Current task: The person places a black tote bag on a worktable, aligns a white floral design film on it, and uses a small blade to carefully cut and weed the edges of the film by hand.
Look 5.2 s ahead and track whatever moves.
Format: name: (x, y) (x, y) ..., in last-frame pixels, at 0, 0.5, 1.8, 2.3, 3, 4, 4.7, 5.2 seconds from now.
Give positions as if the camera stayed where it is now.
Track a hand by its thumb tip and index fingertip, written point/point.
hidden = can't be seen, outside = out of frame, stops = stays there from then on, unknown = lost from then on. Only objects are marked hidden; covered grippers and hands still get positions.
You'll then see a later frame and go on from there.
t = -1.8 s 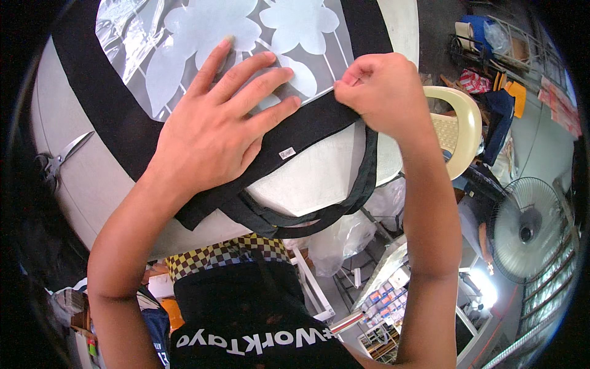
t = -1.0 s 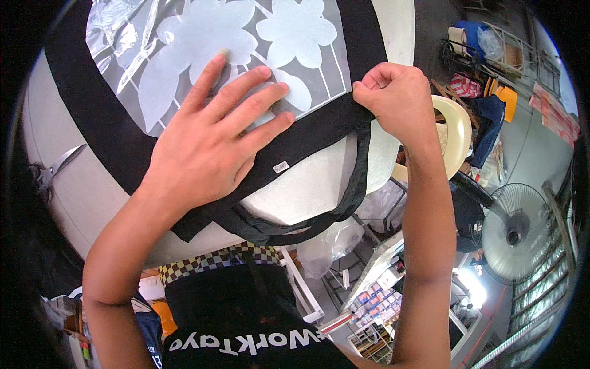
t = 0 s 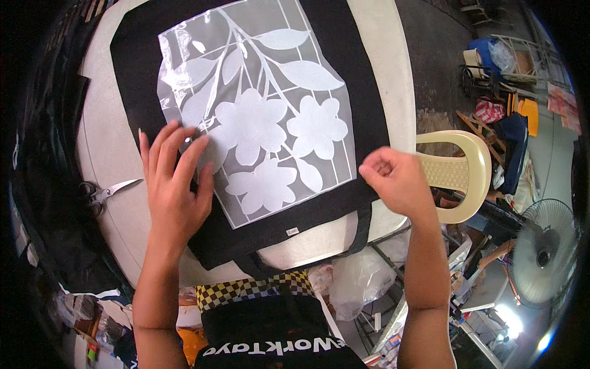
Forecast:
translucent film with white floral design: (254, 103) (255, 106) (276, 110) (273, 95) (273, 95) (273, 95) (274, 100) (269, 104)
black tote bag: (253, 111) (253, 115) (273, 109) stops
left hand: (204, 165)/(209, 140) (190, 163)/(199, 137) (236, 236)/(248, 220) (238, 237)/(250, 220) (239, 239)/(249, 223) (223, 225)/(222, 220) stops
right hand: (367, 153)/(371, 154) (336, 96)/(344, 97) (280, 206)/(291, 207) (282, 206)/(293, 209) (258, 148)/(269, 149) (265, 223)/(262, 212) (262, 210)/(272, 207) (264, 219)/(264, 210)

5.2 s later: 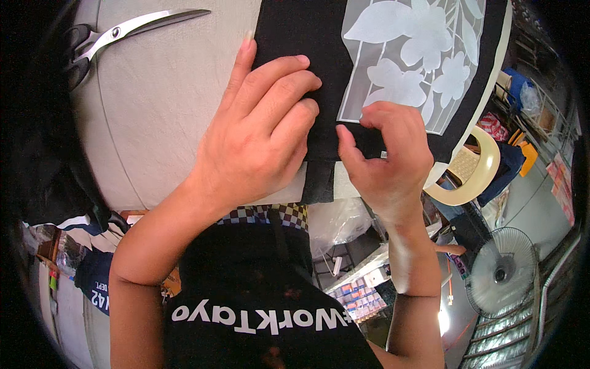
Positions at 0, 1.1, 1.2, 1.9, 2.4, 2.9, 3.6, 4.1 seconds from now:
translucent film with white floral design: (420, 20) (421, 19) (420, 17) (426, 15) (434, 18) (433, 15) (435, 16) (426, 14)
left hand: (294, 123)/(307, 114) (295, 122)/(309, 113) (294, 124)/(311, 114) (307, 128)/(342, 97) (298, 111)/(339, 78) (296, 102)/(332, 62) (296, 96)/(326, 45) (315, 56)/(344, 21)
right hand: (347, 133)/(365, 124) (359, 123)/(359, 87) (371, 115)/(371, 78) (356, 130)/(368, 127) (356, 130)/(376, 130) (354, 130)/(372, 129) (359, 130)/(379, 129) (348, 129)/(373, 116)

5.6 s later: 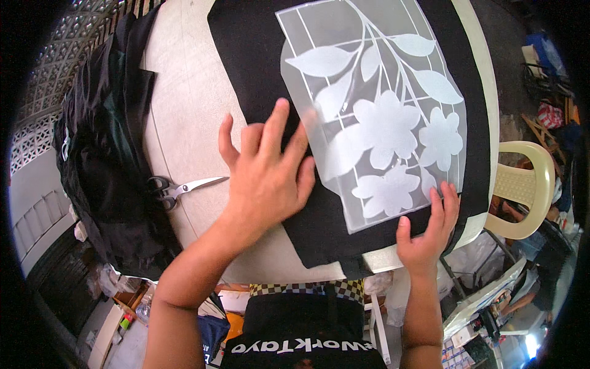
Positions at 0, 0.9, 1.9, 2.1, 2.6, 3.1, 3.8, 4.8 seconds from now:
translucent film with white floral design: (376, 103) (384, 105) (393, 122) (393, 121) (395, 121) (394, 121) (392, 120) (397, 119)
left hand: (306, 164)/(303, 127) (296, 123)/(301, 88) (280, 88)/(291, 50) (282, 81)/(293, 43) (275, 73)/(299, 43) (273, 74)/(300, 58) (316, 127)/(328, 90) (329, 57)/(342, 24)
right hand: (408, 217)/(434, 189) (415, 219)/(438, 192) (437, 210)/(456, 188) stops

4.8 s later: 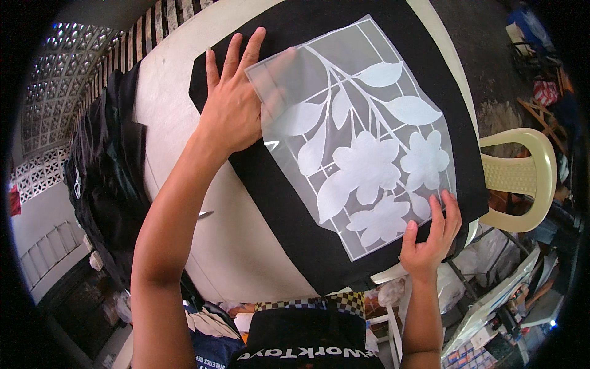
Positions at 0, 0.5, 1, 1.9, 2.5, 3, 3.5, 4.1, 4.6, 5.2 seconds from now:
left hand: (284, 92)/(293, 57) (293, 97)/(303, 54) (286, 101)/(314, 72) (264, 119)/(295, 100) (293, 117)/(316, 83) (283, 110)/(312, 92) (264, 157)/(289, 147) (290, 160)/(319, 138) (299, 148)/(322, 111) (289, 129)/(313, 92)

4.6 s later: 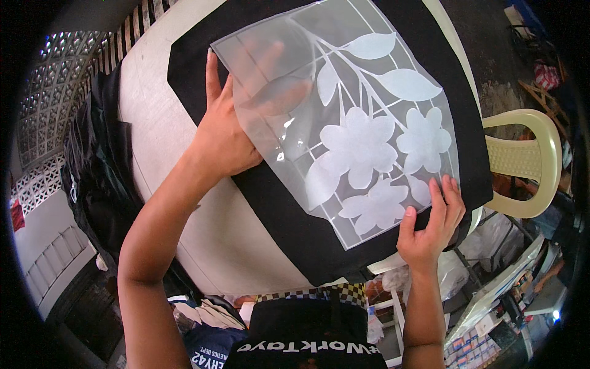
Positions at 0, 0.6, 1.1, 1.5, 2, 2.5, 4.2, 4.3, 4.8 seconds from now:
translucent film with white floral design: (343, 114) (343, 114) (339, 117) (335, 116) (330, 112) (338, 119) (359, 124) (361, 124) (355, 121)
left hand: (286, 132)/(307, 91) (274, 112)/(296, 72) (223, 100)/(205, 72) (267, 98)/(237, 60) (282, 103)/(265, 48) (286, 96)/(252, 43) (299, 121)/(305, 84) (300, 119)/(316, 84) (291, 122)/(312, 93)
right hand: (413, 207)/(434, 180) (412, 207)/(433, 179) (394, 178)/(401, 150) (330, 140)/(330, 96) (327, 89)/(336, 83) (329, 83)/(346, 77) (361, 98)/(363, 82) (367, 97)/(368, 84) (363, 98)/(363, 85)

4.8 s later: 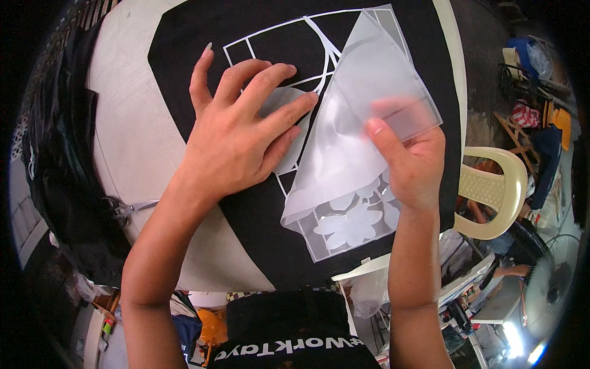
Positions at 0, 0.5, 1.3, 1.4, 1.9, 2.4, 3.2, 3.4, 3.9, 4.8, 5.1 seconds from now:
translucent film with white floral design: (355, 143) (356, 143) (342, 141) (335, 138) (337, 135) (329, 129) (329, 125) (331, 126) (335, 128) (334, 130) (339, 132)
left hand: (282, 126)/(313, 101) (278, 119)/(312, 98) (284, 120)/(307, 92) (281, 127)/(304, 97) (280, 124)/(312, 89) (284, 79)/(321, 61) (265, 91)/(310, 67) (273, 93)/(310, 75) (291, 113)/(328, 89) (314, 98)/(349, 81) (344, 103)/(360, 75)
right hand: (370, 123)/(371, 109) (366, 125)/(367, 108) (402, 124)/(399, 110) (421, 137)/(421, 122) (425, 175)/(451, 156) stops

